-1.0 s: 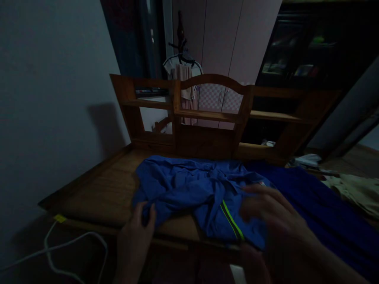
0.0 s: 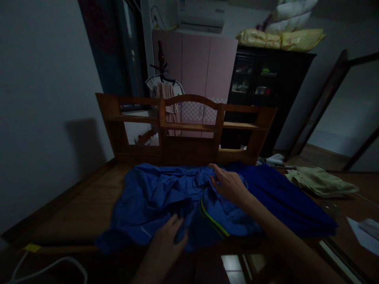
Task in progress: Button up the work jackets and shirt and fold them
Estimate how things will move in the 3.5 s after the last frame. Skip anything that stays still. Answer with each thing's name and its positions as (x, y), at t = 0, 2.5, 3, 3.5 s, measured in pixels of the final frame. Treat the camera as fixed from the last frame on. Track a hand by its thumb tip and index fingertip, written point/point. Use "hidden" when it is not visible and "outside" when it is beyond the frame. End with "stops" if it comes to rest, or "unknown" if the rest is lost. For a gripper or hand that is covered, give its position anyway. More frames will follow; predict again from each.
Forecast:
light blue work shirt: (184, 201) hidden hidden (123, 166)

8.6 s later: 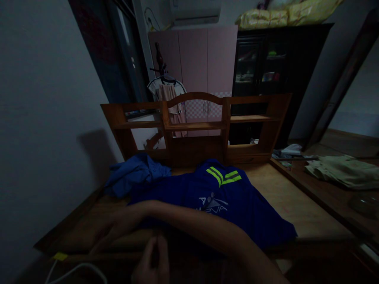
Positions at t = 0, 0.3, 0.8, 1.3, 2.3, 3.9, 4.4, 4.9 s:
dark blue work jacket with reflective stripes: (216, 205) (202, 214) (206, 211) (199, 213) (198, 177) (208, 166) (203, 119) (179, 143)
left hand: (164, 231)/(162, 230) (200, 193)/(189, 183) (197, 178)/(196, 175) (147, 192)/(140, 187) (168, 153)/(163, 149) (170, 134)/(174, 129) unknown
right hand: (97, 251)/(98, 249) (197, 163)/(195, 164) (232, 186)/(229, 175) (232, 176)/(232, 174) (243, 131)/(244, 135) (289, 128)/(282, 126) outside (324, 37)/(324, 35)

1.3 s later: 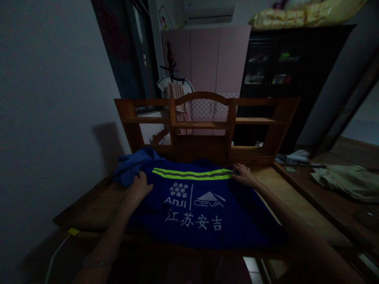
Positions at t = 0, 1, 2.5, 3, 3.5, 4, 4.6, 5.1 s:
dark blue work jacket with reflective stripes: (198, 207) (200, 172) (210, 162) (208, 118) (184, 139) (212, 206) (208, 198) (209, 200)
left hand: (151, 182)/(145, 178) (173, 148)/(169, 144) (176, 130)/(180, 125) unknown
right hand: (233, 175)/(233, 173) (247, 132)/(247, 136) (291, 131)/(284, 129) outside (331, 44)/(333, 42) (254, 169)/(254, 166) (216, 179)/(212, 172) (222, 167)/(220, 167)

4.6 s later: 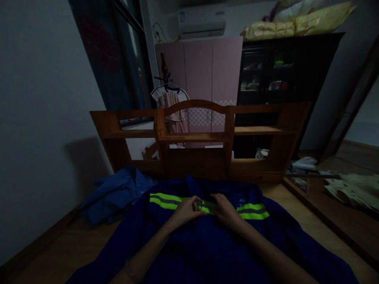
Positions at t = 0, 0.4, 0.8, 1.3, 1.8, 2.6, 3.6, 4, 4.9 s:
dark blue work jacket with reflective stripes: (204, 241) (205, 247) (205, 252) (203, 255) (205, 257) (207, 256) (212, 249) (209, 243) (211, 229)
left hand: (205, 215)/(201, 204) (206, 217)/(205, 211) (205, 218)/(204, 215) (206, 221)/(203, 218) (207, 217)/(206, 213) (210, 222)/(212, 214) (213, 214)/(210, 212) (212, 211)/(210, 209) (206, 206)/(206, 208)
right hand: (215, 209)/(209, 199) (221, 195)/(219, 195) (214, 204)/(212, 205) (210, 222)/(207, 215) (208, 209)/(209, 208) (213, 217)/(212, 213) (217, 218)/(216, 211) (215, 213)/(216, 211) (212, 210)/(209, 205)

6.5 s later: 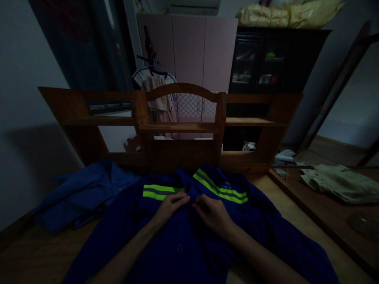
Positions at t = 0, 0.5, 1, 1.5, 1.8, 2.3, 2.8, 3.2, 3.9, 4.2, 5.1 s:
dark blue work jacket with reflective stripes: (192, 233) (189, 238) stops
left hand: (188, 197)/(190, 199) (191, 204)/(190, 201) (191, 202)/(188, 201) (190, 203)/(189, 202) (190, 202)/(189, 197) (192, 205)/(190, 202) (191, 204)/(190, 201) (190, 202)/(191, 201) (189, 207)/(189, 205) (189, 204)/(188, 203) (192, 205)/(195, 204)

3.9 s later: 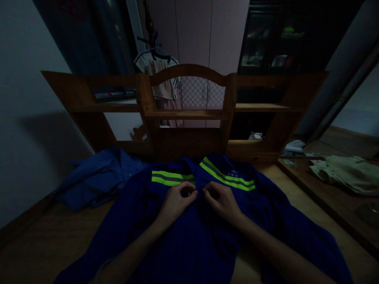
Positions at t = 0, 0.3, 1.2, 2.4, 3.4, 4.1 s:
right hand: (206, 191)/(206, 195) (203, 188)/(204, 194) (203, 191)/(205, 197) (214, 188)/(209, 192) (210, 192)/(206, 191) (203, 191)/(201, 186)

